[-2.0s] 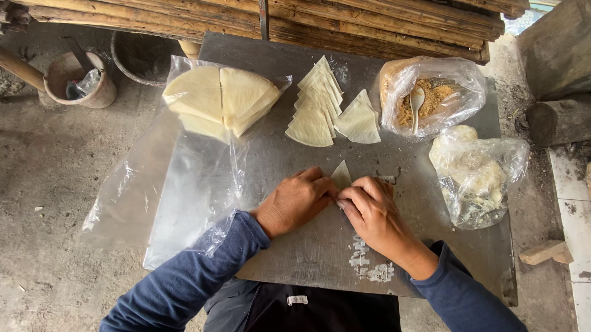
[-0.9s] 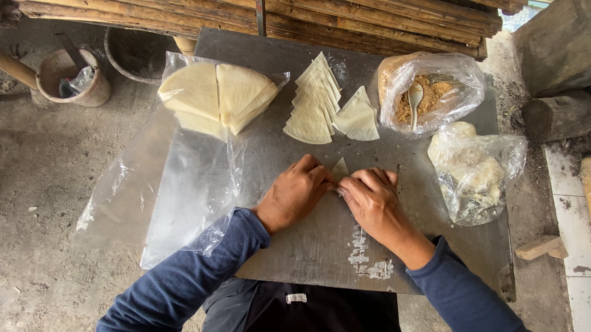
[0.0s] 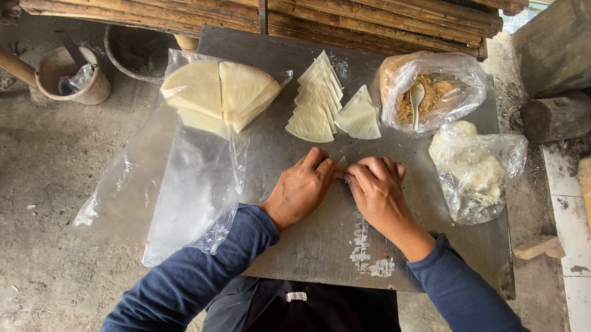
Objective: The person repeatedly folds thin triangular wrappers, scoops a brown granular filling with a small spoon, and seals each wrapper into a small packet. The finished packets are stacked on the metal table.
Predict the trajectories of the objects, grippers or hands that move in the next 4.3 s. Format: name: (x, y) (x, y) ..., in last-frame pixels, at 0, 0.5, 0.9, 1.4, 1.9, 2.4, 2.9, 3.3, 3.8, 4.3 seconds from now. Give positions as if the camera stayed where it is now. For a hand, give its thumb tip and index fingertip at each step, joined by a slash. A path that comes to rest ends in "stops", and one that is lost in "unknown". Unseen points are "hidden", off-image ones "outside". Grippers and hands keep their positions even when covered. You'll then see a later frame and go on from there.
thin triangular pastry wrapper: (342, 168) (341, 167) (341, 168) (343, 163) (344, 307) hidden hidden hidden hidden hidden
thin triangular pastry wrapper: (359, 116) (359, 116) (359, 116) (359, 116) (359, 116) (359, 116) (359, 116) (359, 116) (351, 105) (348, 117)
left hand: (336, 176)/(331, 162) (331, 176)/(329, 166) (327, 181)/(337, 159) (328, 166)/(330, 154) (322, 159)/(323, 150) (322, 163)/(323, 156) (316, 155)/(318, 149) stops
right hand: (346, 180)/(348, 173) (345, 176)/(347, 168) (340, 194)/(349, 171) (341, 172)/(342, 155) (349, 306)/(346, 293) (319, 244)/(322, 231) (331, 277)/(328, 263) (336, 132)/(344, 126) (336, 133)/(339, 114) (361, 106)/(358, 103)

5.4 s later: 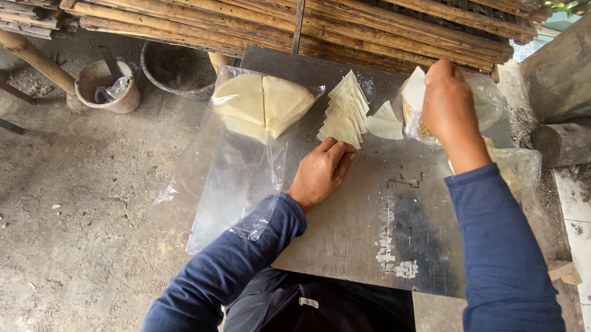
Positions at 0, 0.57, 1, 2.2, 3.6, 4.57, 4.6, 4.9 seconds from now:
thin triangular pastry wrapper: (416, 89) (383, 163) (395, 168) (397, 170) (393, 172) (391, 163) stops
small white plastic spoon: (437, 116) (437, 116) (437, 116) (459, 120) (411, 163) (443, 112) stops
left hand: (351, 157)/(351, 152) (361, 173)/(358, 166) (360, 180)/(358, 167) (359, 177)/(355, 170) (357, 176)/(358, 168) (364, 182)/(365, 172) stops
right hand: (433, 76)/(436, 77) (372, 198)/(369, 186) (432, 144)/(435, 131) (478, 130)/(474, 128) (432, 180)/(433, 177) (387, 196)/(382, 187) (387, 195)/(381, 186) (378, 189)/(377, 179)

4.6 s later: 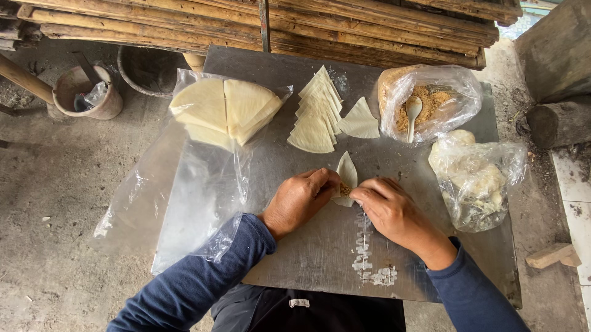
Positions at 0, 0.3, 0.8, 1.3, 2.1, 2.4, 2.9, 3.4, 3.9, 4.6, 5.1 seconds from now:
thin triangular pastry wrapper: (346, 180) (345, 176) (345, 175) (345, 174) (341, 179) (343, 178) (341, 177) (340, 174) (339, 172) stops
left hand: (334, 192)/(334, 181) (335, 192)/(335, 182) (333, 200)/(336, 185) (330, 198)/(341, 181) (337, 193)/(336, 180) (336, 188)/(334, 177) (335, 190)/(332, 182) (336, 186)/(332, 180) (332, 182)/(330, 175) (335, 179)/(332, 170) (326, 181)/(330, 167)
right hand: (361, 203)/(354, 194) (351, 198)/(348, 187) (347, 208)/(348, 196) (345, 204)/(349, 191) (350, 192)/(350, 186) (350, 196)/(349, 189) (344, 196)/(348, 184) (342, 193)/(345, 181) (346, 187)/(347, 179) (349, 179)/(348, 175) (350, 180)/(349, 174)

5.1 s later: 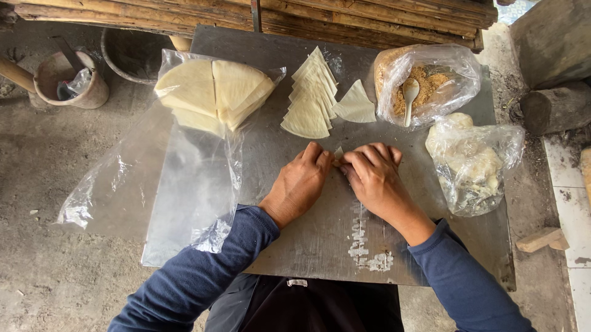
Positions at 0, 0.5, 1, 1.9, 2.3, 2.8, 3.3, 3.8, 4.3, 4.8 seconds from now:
thin triangular pastry wrapper: (338, 158) (335, 162) (341, 157) (338, 315) hidden hidden hidden hidden hidden hidden
thin triangular pastry wrapper: (356, 105) (356, 105) (356, 105) (356, 105) (356, 105) (356, 105) (351, 103) (373, 115) (337, 169) (340, 181)
left hand: (321, 170)/(326, 156) (326, 171)/(331, 152) (321, 163)/(329, 145) (316, 162)/(323, 149) (318, 165)/(323, 153) (317, 160)/(323, 146) (306, 155)/(311, 138) (311, 157)/(313, 146) (321, 172)/(317, 152) (323, 180)/(322, 158)
right hand: (346, 170)/(345, 163) (334, 188)/(344, 157) (345, 167)/(349, 147) (349, 315)/(341, 308) (332, 254)/(335, 254) (341, 329)/(332, 315) (340, 134)/(339, 120) (372, 122)/(384, 96) (329, 202)/(327, 186) (509, 172)/(490, 162)

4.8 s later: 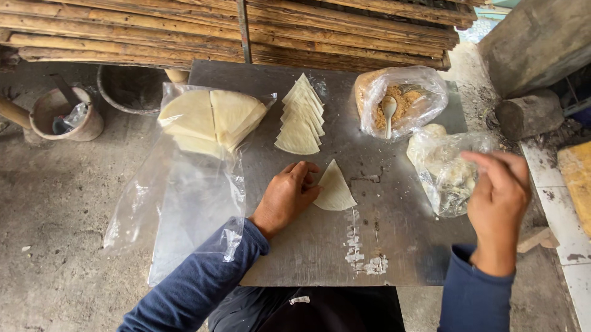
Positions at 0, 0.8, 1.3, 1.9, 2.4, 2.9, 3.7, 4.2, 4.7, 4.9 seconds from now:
small white plastic spoon: (389, 113) (389, 113) (389, 113) (389, 113) (389, 113) (389, 113) (396, 105) (399, 105) (404, 114) (415, 114)
right hand: (485, 171)/(467, 162) (465, 221)/(451, 200) (464, 216)/(447, 208) (356, 188)/(333, 163) (366, 183)/(341, 170) (361, 183)/(343, 165) (401, 122)/(401, 107) (409, 115)/(411, 113) (426, 121)/(421, 119) (437, 124)/(433, 121)

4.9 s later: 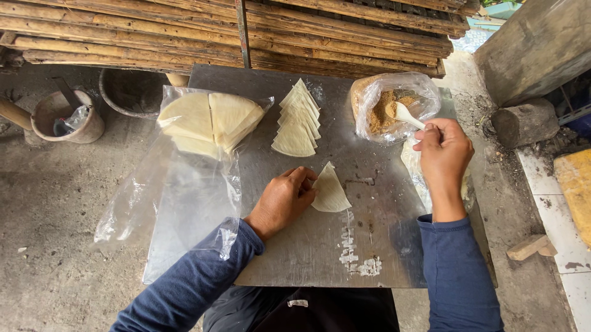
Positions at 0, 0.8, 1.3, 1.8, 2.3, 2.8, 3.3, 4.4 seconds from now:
small white plastic spoon: (408, 116) (345, 192) (347, 191) (348, 190) (356, 185) (412, 109) (375, 112) (375, 112)
right hand: (430, 126)/(425, 123) (376, 202)/(374, 195) (379, 201)/(376, 195) (381, 199)/(377, 194) (391, 194)/(388, 189) (434, 122)/(434, 115) (349, 209)/(345, 199) (340, 199)/(329, 197)

